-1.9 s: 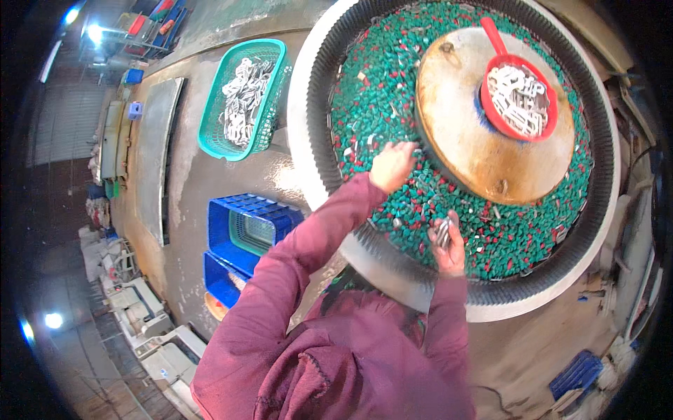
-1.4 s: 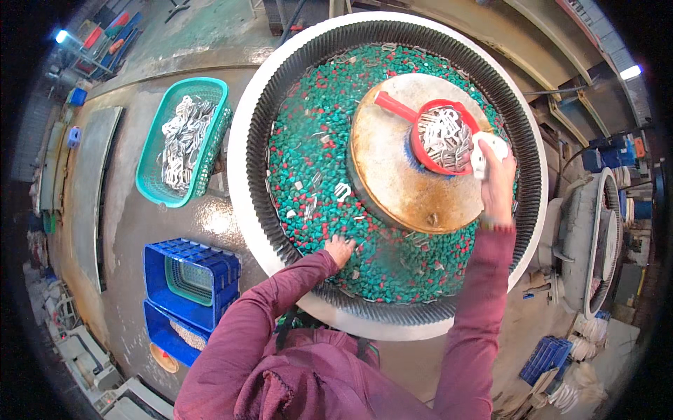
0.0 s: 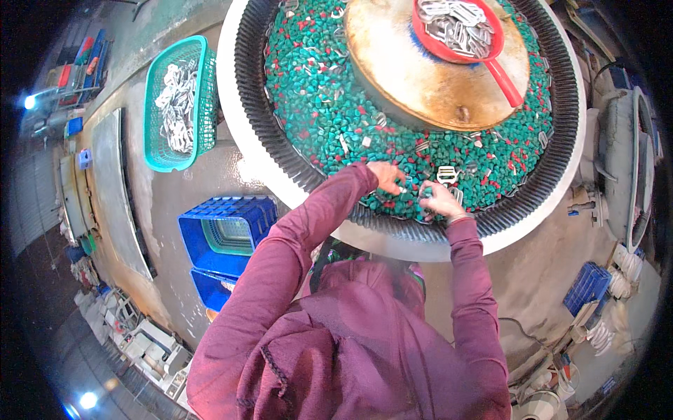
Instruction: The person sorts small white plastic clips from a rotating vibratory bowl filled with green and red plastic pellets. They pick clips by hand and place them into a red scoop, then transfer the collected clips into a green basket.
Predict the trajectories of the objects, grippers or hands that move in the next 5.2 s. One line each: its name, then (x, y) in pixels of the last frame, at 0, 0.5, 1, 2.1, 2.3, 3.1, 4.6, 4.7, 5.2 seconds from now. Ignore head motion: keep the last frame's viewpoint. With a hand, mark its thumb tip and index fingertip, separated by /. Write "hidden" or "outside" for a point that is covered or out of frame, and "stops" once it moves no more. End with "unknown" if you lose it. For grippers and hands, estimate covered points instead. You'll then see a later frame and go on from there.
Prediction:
red plastic scoop: (459, 28) (459, 28) (459, 28) (452, 29) (432, 25) (423, 62) (132, 129) (125, 145) (260, 203)
bunch of white clips: hidden (394, 179) (420, 114) hidden hidden hidden hidden hidden hidden
left hand: (398, 193)/(402, 182) (396, 173)/(406, 169) (419, 112)/(420, 99) (390, 29)/(385, 25) (405, 50)/(399, 51) (433, 138)/(420, 141) (146, 168)/(141, 168) (149, 171)/(146, 172) (297, 243)/(290, 238)
right hand: (424, 200)/(423, 193) (436, 185)/(432, 166) (447, 178)/(454, 172) (510, 97)/(513, 80) (523, 115)/(536, 102) (530, 170)/(531, 163) (396, 101)/(397, 75) (359, 104)/(363, 88) (237, 253)/(230, 245)

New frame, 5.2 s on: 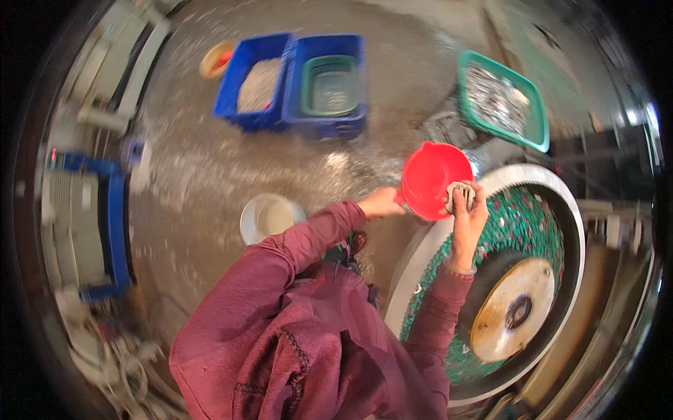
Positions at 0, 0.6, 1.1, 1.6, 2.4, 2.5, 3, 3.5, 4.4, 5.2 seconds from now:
red plastic scoop: (436, 181) (265, 228) (279, 221) (269, 208) (521, 313) (520, 308) (522, 327) stops
bunch of white clips: (460, 195) (267, 226) hidden hidden hidden hidden hidden hidden hidden hidden
left hand: (402, 213)/(398, 201) (281, 249)/(276, 247) (285, 239)/(284, 239) (259, 241)/(257, 237) (489, 314)/(488, 310) (491, 311)/(490, 309) (463, 250)/(474, 243) (423, 270)/(433, 269) (425, 279)/(425, 265) (413, 300)/(413, 296)
right hand: (456, 192)/(461, 185) (327, 243)/(323, 230) (333, 281)/(331, 273) (338, 287)/(335, 278) (387, 363)/(397, 360) (384, 370)/(394, 368) (419, 302)/(437, 309) (431, 287)/(433, 294) (418, 325)/(417, 325) (392, 322)/(411, 316)

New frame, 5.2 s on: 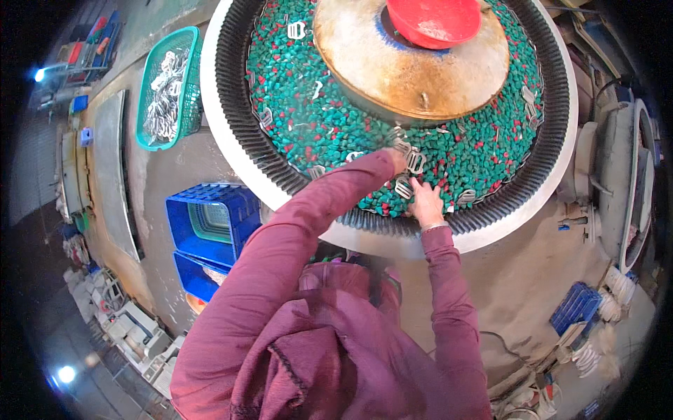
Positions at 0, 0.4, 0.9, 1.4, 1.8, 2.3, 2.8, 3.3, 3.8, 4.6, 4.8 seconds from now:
bunch of white clips: hidden hidden hidden (322, 153) (392, 23) hidden hidden hidden hidden hidden hidden
bunch of white clips: hidden hidden hidden hidden hidden hidden hidden hidden hidden (380, 162) (429, 107)
left hand: (396, 168)/(394, 164) (377, 183)/(385, 170) (348, 164)/(348, 158) (317, 151)/(318, 148) (380, 30)/(377, 20) (317, 150)/(322, 132) (338, 179)/(339, 169) (311, 144)/(320, 133) (315, 142)/(320, 129) (294, 98)/(274, 85) (285, 117)/(264, 108)
right hand: (413, 208)/(411, 180) (396, 206)/(392, 187) (402, 186)/(405, 166) (354, 182)/(349, 179) (434, 121)/(437, 109) (381, 158)/(387, 162) (375, 199)/(377, 197) (354, 189)/(353, 172) (361, 198)/(367, 196) (390, 139)/(376, 138) (446, 77)/(433, 73)

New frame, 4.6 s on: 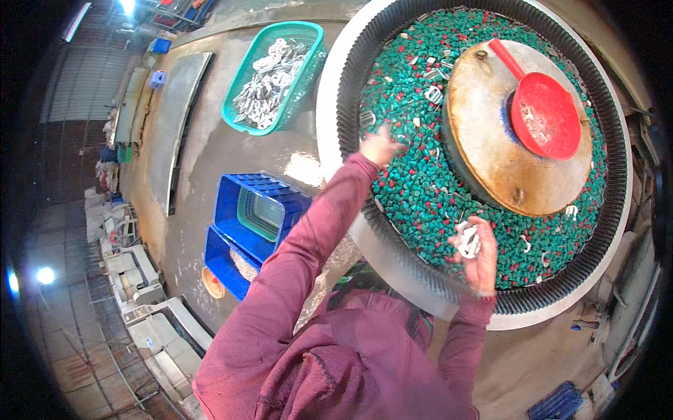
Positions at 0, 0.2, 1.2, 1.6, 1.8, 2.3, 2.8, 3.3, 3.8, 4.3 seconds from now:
bunch of white clips: (468, 240) (529, 214) hidden hidden hidden hidden hidden hidden hidden hidden
left hand: (403, 146)/(387, 125) (380, 156)/(363, 139) (383, 141)/(392, 143) (421, 135)/(422, 128) (436, 147)/(431, 139) (438, 203)/(431, 188) (400, 231)/(409, 221) (447, 259)/(456, 241) (448, 235)/(454, 223) (445, 250)/(459, 245)
right hand: (484, 224)/(471, 218) (550, 196)/(540, 186) (391, 228)/(400, 224) (425, 220)/(432, 214) (437, 191)/(449, 185) (438, 228)/(450, 221) (459, 277)/(466, 253) (464, 252)/(454, 239) (501, 272)/(517, 267) (506, 267)/(514, 271)

